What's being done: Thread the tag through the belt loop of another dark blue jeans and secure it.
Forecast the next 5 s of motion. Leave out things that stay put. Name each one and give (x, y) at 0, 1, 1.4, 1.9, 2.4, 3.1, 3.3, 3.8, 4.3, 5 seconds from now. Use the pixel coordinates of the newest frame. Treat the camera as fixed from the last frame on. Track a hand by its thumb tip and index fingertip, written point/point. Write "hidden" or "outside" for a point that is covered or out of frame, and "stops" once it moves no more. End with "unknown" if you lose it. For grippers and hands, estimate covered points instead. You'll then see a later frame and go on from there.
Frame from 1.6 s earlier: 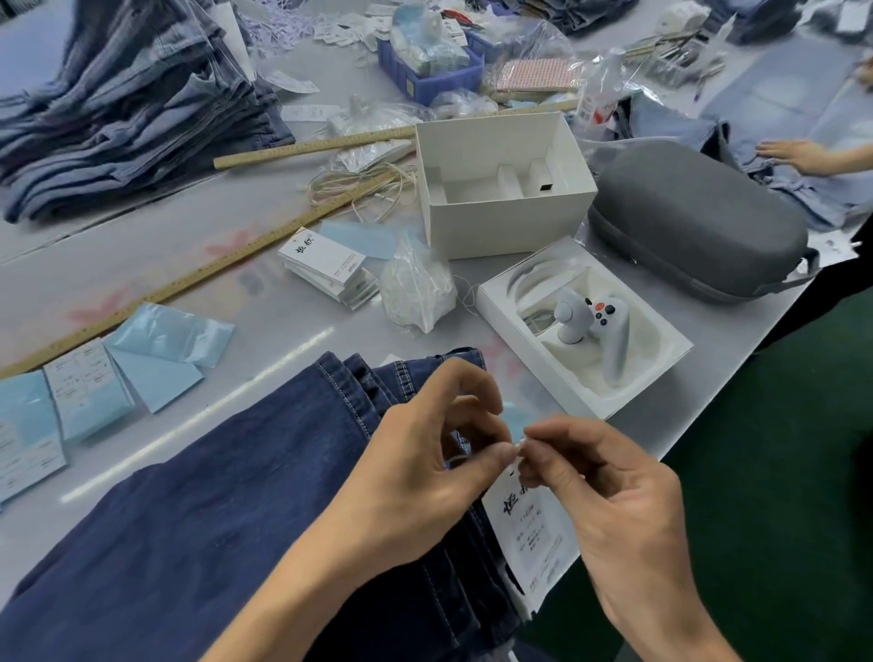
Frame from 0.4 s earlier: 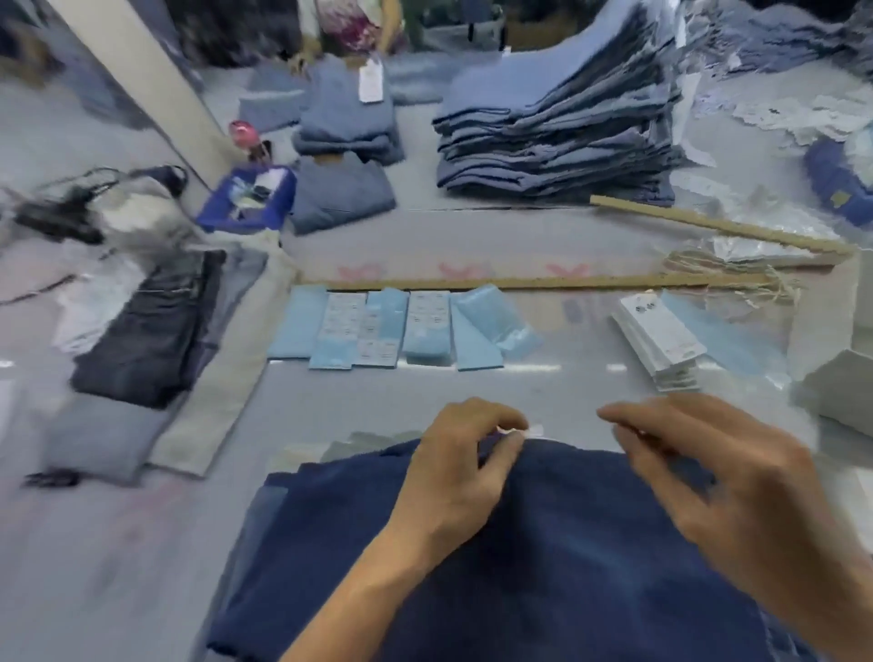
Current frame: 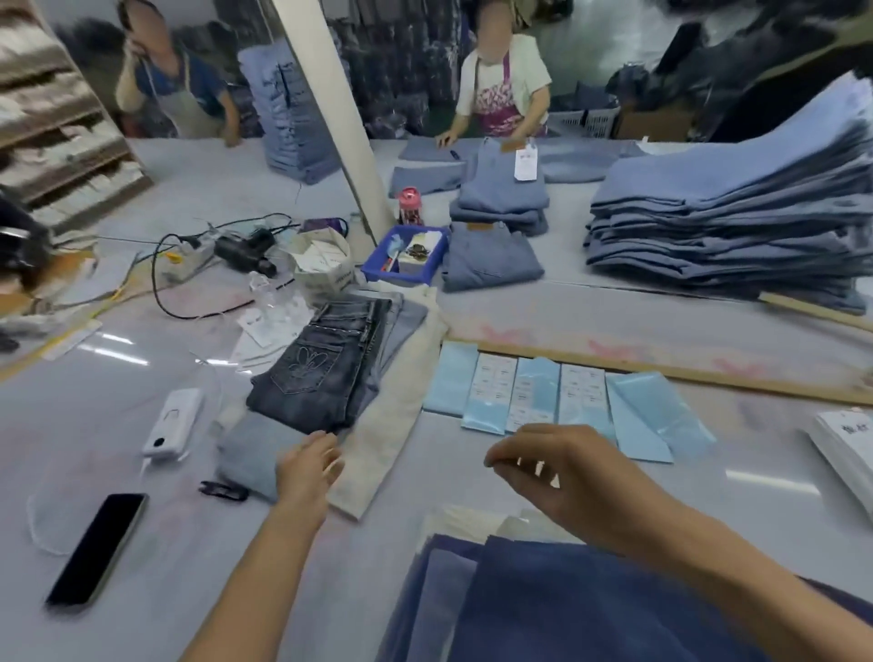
dark jeans with butterfly-embroidered pocket: (322, 362) (392, 216) (830, 401) outside outside outside outside outside outside outside
left hand: (335, 441)/(329, 436) (395, 162)/(385, 154) (623, 291)/(622, 273) outside outside outside outside outside outside outside
right hand: (498, 467)/(485, 466) (447, 373)/(420, 390) outside outside outside outside outside outside outside outside

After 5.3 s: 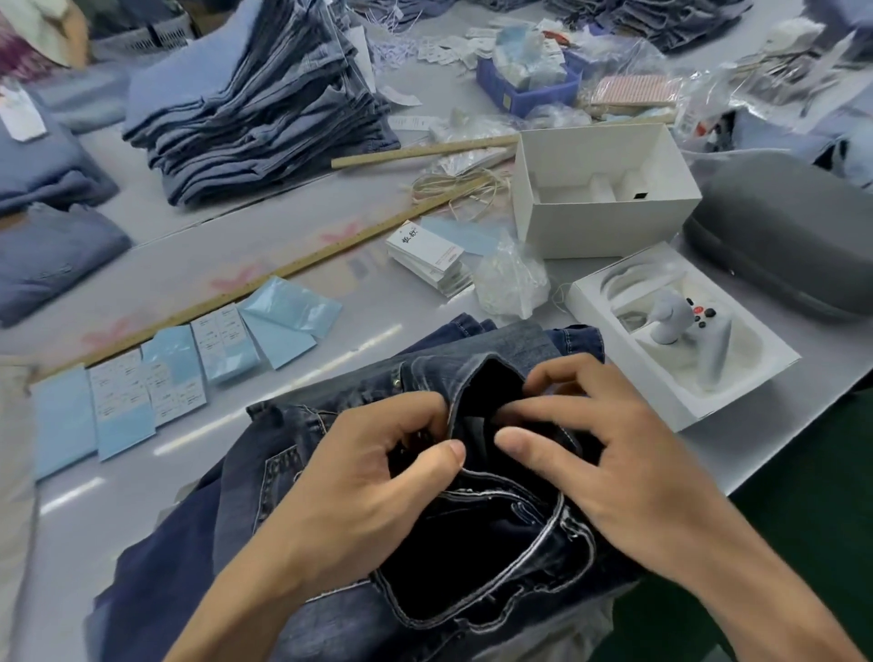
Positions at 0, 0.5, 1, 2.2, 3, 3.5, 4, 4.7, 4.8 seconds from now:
dark jeans with butterfly-embroidered pocket: (416, 505) (414, 513) (421, 506) (446, 504) (473, 429) (473, 429) (473, 429) hidden hidden
left hand: (457, 435)/(426, 459) (445, 426)/(431, 447) (448, 423)/(431, 448) (223, 441)/(252, 508) (416, 451)/(403, 389) unknown
right hand: (495, 449)/(488, 433) (494, 419)/(490, 435) (497, 416)/(501, 448) (591, 400)/(571, 374) (468, 352)/(466, 302) unknown

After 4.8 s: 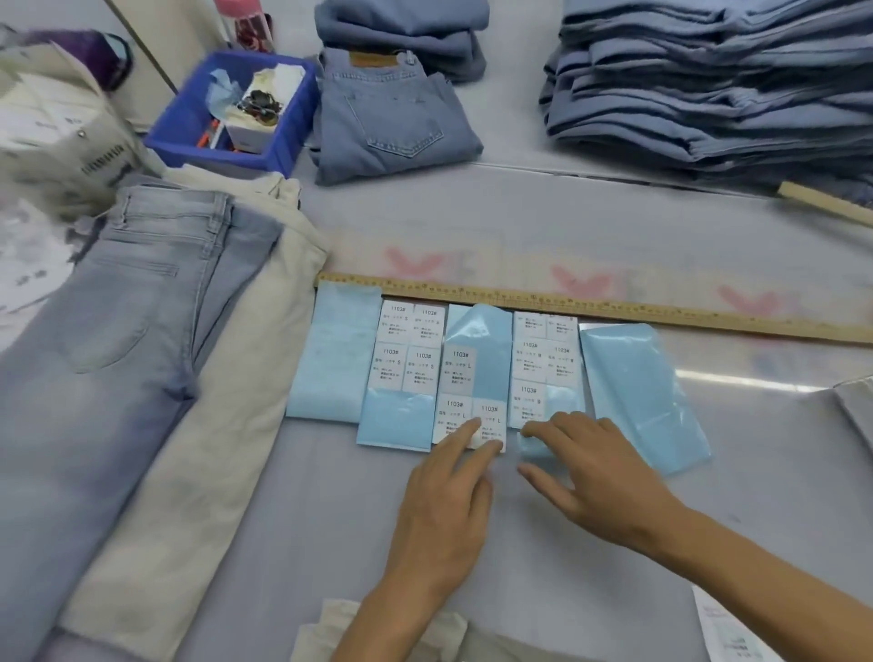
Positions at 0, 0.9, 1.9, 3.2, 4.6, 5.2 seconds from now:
small white size sticker: (421, 370) (421, 370) (421, 370) (417, 369) outside outside
left hand: (486, 477)/(499, 442) (403, 436)/(404, 419) (404, 440)/(404, 421) (403, 438)/(413, 415) outside outside
right hand: (525, 466)/(527, 439) (427, 392)/(420, 377) (432, 391)/(425, 375) (436, 388)/(434, 383) outside unknown

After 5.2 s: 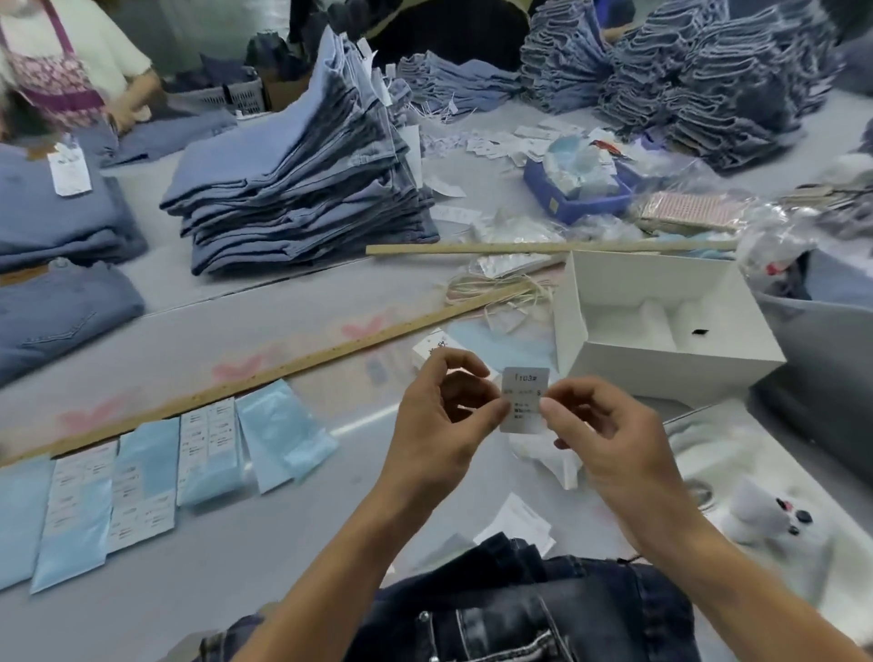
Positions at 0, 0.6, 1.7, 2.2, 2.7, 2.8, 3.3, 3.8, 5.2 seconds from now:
small white size sticker: (524, 400) (590, 413) (638, 454) (576, 620) outside outside outside (495, 626) (503, 464)
white hang tag with black calligraphy: hidden (455, 358) (511, 379) (495, 563) (518, 636) (517, 638) outside (501, 616) (503, 461)
left hand: (506, 401)/(484, 378) (489, 382)/(475, 370) (486, 440)/(453, 406) outside/(506, 528) (491, 626)/(495, 568) (479, 655)/(507, 593) outside/(498, 610) (475, 642)/(468, 569) (492, 455)/(489, 448)
right hand: (550, 404)/(544, 398) (601, 424)/(601, 420) (661, 512)/(638, 493) outside/(577, 626) outside outside outside/(563, 588) (727, 593)/(672, 580) (609, 543)/(609, 545)

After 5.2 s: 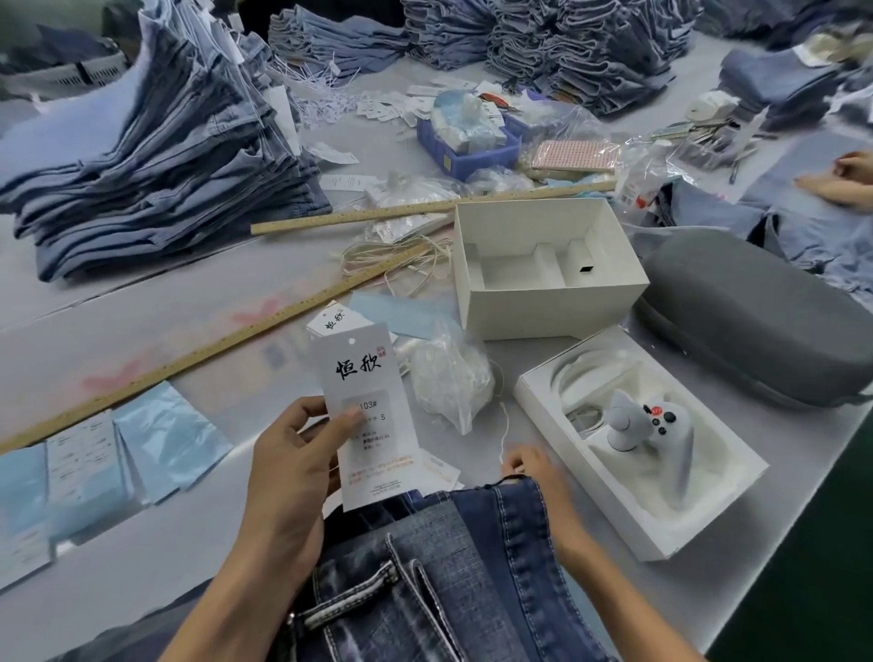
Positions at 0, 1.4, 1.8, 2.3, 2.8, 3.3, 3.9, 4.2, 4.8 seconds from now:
small white size sticker: (370, 419) (365, 448) hidden hidden hidden hidden hidden hidden hidden
white hang tag with black calligraphy: (368, 416) (361, 439) (359, 451) (334, 442) (354, 481) (366, 472) (462, 549) (498, 578) (506, 630)
thin white tag string: (505, 430) (341, 355) (350, 362) (347, 357) (392, 352) (423, 306) (411, 549) (379, 593) (346, 573)
left hand: (355, 412)/(352, 406) (332, 406)/(315, 366) (309, 395)/(322, 360) (328, 373)/(292, 335) (363, 379)/(365, 367) (392, 310)/(380, 306) (371, 632)/(342, 603) (340, 615)/(329, 623) (305, 618)/(310, 624)
right hand: (510, 476)/(507, 478) (340, 376)/(335, 360) (349, 362)/(342, 355) (353, 382)/(339, 362) (384, 384)/(390, 366) (443, 332)/(446, 269) (385, 616)/(389, 579) (377, 642)/(367, 651) (332, 609)/(339, 624)

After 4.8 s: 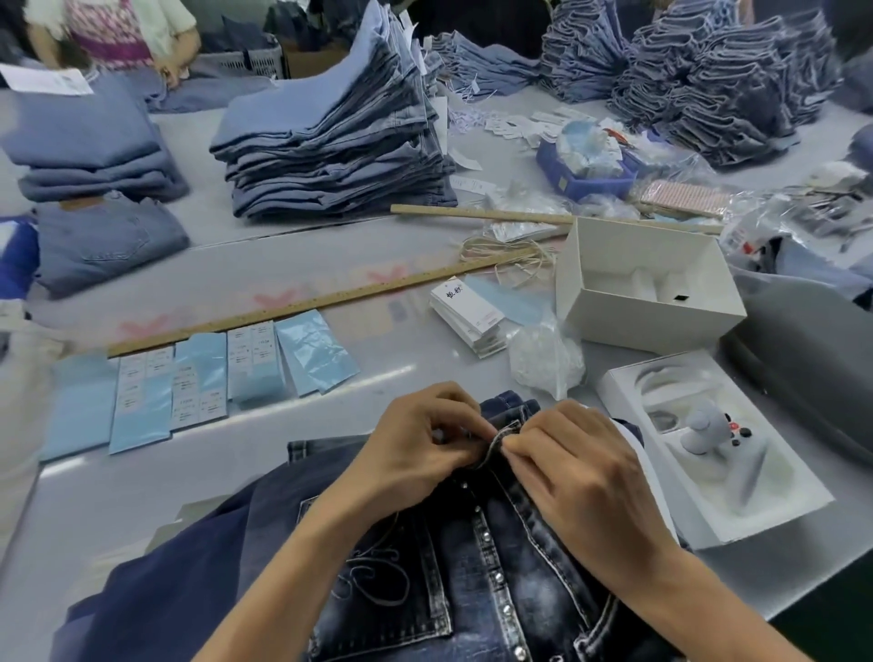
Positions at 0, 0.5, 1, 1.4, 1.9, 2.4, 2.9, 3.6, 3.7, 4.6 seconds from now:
white hang tag with black calligraphy: (641, 467) (617, 435) (646, 465) (648, 467) (563, 438) (585, 446) (599, 457) (631, 450) stops
thin white tag string: (496, 442) (516, 468) (501, 443) (498, 448) (473, 399) (478, 405) (506, 421) (500, 425) (501, 416) (529, 400)
left hand: (484, 448)/(497, 444) (511, 463)/(507, 456) (495, 446)/(511, 443) (496, 432)/(496, 437) (420, 347)/(425, 346) (451, 351)/(454, 340) (436, 311)/(431, 293) (488, 400)/(484, 410) (476, 372)/(480, 383) (511, 331)/(507, 328)
right hand: (513, 439)/(516, 450) (527, 476)/(535, 479) (516, 443)/(522, 457) (517, 449)/(525, 446) (552, 499)/(562, 423) (555, 419)/(545, 364) (562, 455)/(557, 445) (573, 454)/(560, 444) (570, 459)/(558, 447) (565, 467)/(560, 450)

